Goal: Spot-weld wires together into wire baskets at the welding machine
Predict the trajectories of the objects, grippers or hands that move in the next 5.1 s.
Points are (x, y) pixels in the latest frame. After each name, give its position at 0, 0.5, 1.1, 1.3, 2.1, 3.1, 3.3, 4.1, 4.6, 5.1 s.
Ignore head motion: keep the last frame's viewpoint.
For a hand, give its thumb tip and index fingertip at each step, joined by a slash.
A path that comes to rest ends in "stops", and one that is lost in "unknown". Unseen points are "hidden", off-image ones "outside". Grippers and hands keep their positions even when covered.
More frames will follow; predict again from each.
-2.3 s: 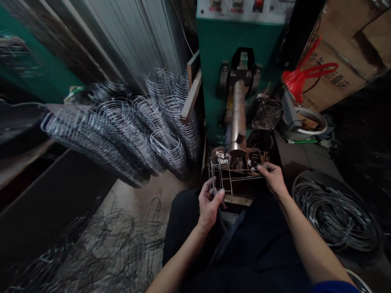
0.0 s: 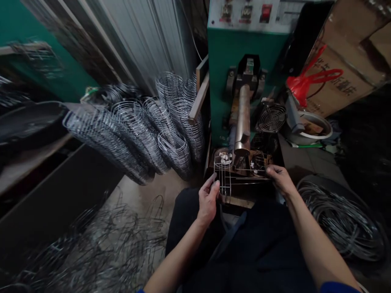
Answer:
wire basket frame: (230, 177) (231, 173) (232, 171) (233, 172) (232, 173) (237, 175) (244, 210) (243, 244) (239, 227) (238, 223)
left hand: (220, 182)/(217, 173) (223, 181)/(218, 171) (225, 178)/(220, 169) (224, 177)/(220, 169) (223, 175)/(219, 167) (226, 175)/(225, 171) (222, 212)/(228, 216) (229, 194)/(232, 189) (224, 175)/(227, 175) (223, 171)/(226, 170)
right hand: (265, 169)/(272, 177) (261, 166)/(270, 174) (261, 164)/(269, 172) (262, 164)/(269, 170) (255, 168)/(261, 175) (268, 169)/(268, 167) (287, 190)/(279, 183) (253, 194)/(249, 185) (247, 175)/(244, 168) (245, 171)/(243, 164)

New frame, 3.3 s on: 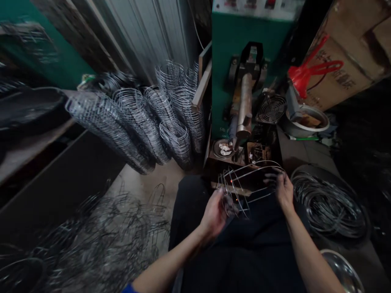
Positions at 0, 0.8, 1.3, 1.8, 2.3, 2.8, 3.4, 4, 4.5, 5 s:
wire basket frame: (241, 190) (240, 220) (237, 205) (236, 202) (237, 201) (238, 204) (235, 205) (245, 198) (240, 190) (226, 178)
left hand: (222, 191)/(227, 195) (228, 177)/(231, 173) (224, 159)/(226, 159) (223, 155)/(226, 155) (223, 155)/(225, 157) (223, 155)/(223, 159) (223, 155)/(224, 158) (235, 206)/(231, 193) (235, 204)/(223, 190) (223, 194)/(212, 182)
right hand: (281, 173)/(274, 168) (250, 178)/(246, 170) (245, 160)/(242, 154) (244, 156)/(242, 151) (244, 156)/(241, 153) (244, 156)/(240, 156) (245, 158)/(245, 164) (323, 216)/(323, 212) (325, 258)/(327, 271) (314, 202)/(311, 199)

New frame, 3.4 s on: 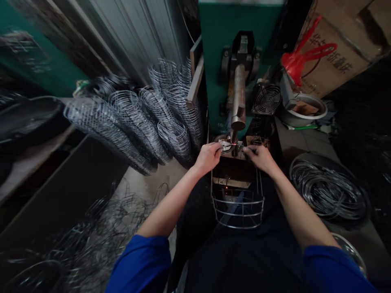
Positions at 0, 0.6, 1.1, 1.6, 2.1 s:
wire basket frame: (237, 195) (247, 189) (241, 181) (227, 170) (221, 163)
short metal piece: hidden hidden hidden (323, 192) (241, 156)
left hand: (222, 148)/(224, 151) (237, 195)/(233, 185) (237, 194)/(225, 182) (225, 185)/(214, 174) (220, 180)/(209, 168)
right hand: (244, 149)/(244, 155) (324, 200)/(324, 196) (329, 240)/(331, 252) (314, 187)/(312, 185) (244, 158)/(240, 157)

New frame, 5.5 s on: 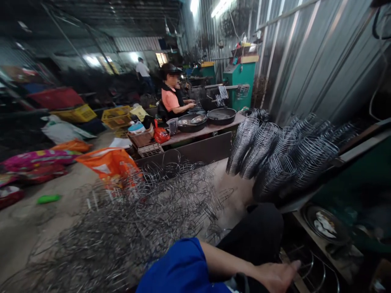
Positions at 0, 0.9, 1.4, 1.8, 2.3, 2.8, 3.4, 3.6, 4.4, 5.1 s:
wire basket frame: hidden (324, 246) (329, 238) (335, 236) (341, 225) (337, 219) (340, 216) (340, 219) hidden hidden
short metal piece: hidden hidden (385, 271) (374, 257) (382, 245) (380, 237) (388, 242) hidden hidden hidden

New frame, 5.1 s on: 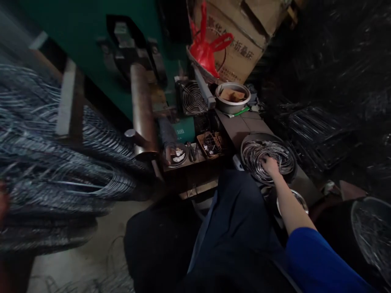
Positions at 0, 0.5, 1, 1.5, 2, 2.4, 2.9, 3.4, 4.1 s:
wire basket frame: hidden hidden (198, 234) (172, 222) (159, 211) (162, 193) (160, 186) (158, 177) (158, 172)
U-shaped wire: hidden hidden (274, 153) (251, 158) (200, 188) (187, 182) (182, 172) (181, 163) (180, 159)
right hand: (260, 161)/(261, 159) (255, 167)/(258, 165) (276, 152)/(276, 151) (256, 160)/(251, 161) (202, 185)/(211, 187) (189, 179)/(199, 181) (184, 169)/(192, 171) (182, 161)/(191, 163) (181, 157)/(191, 159)

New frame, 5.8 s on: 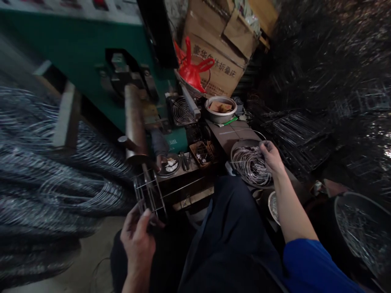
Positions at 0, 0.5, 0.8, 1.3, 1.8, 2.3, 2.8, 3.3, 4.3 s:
wire basket frame: (152, 197) (157, 207) (153, 203) (153, 192) (152, 191) (151, 189) (153, 190) (153, 188) (166, 210)
U-shaped wire: (183, 187) (185, 194) (176, 193) (175, 185) (173, 182) (172, 181) (172, 180) (172, 179) hidden
U-shaped wire: (258, 138) (189, 173) (175, 180) (170, 173) (168, 169) (169, 172) (169, 170) (168, 169) (197, 181)
left hand: (151, 208)/(147, 200) (150, 221)/(146, 209) (149, 216)/(146, 205) (148, 201)/(145, 193) (147, 196)/(145, 189) (147, 198)/(146, 190) (147, 197)/(145, 189) (146, 196)/(145, 189) (128, 233)/(127, 207)
right hand: (258, 144)/(255, 143) (193, 170)/(195, 172) (174, 178)/(181, 183) (169, 171)/(184, 172) (168, 167)/(183, 168) (168, 170)/(184, 170) (168, 168)/(183, 169) (166, 168)/(183, 168) (201, 175)/(206, 174)

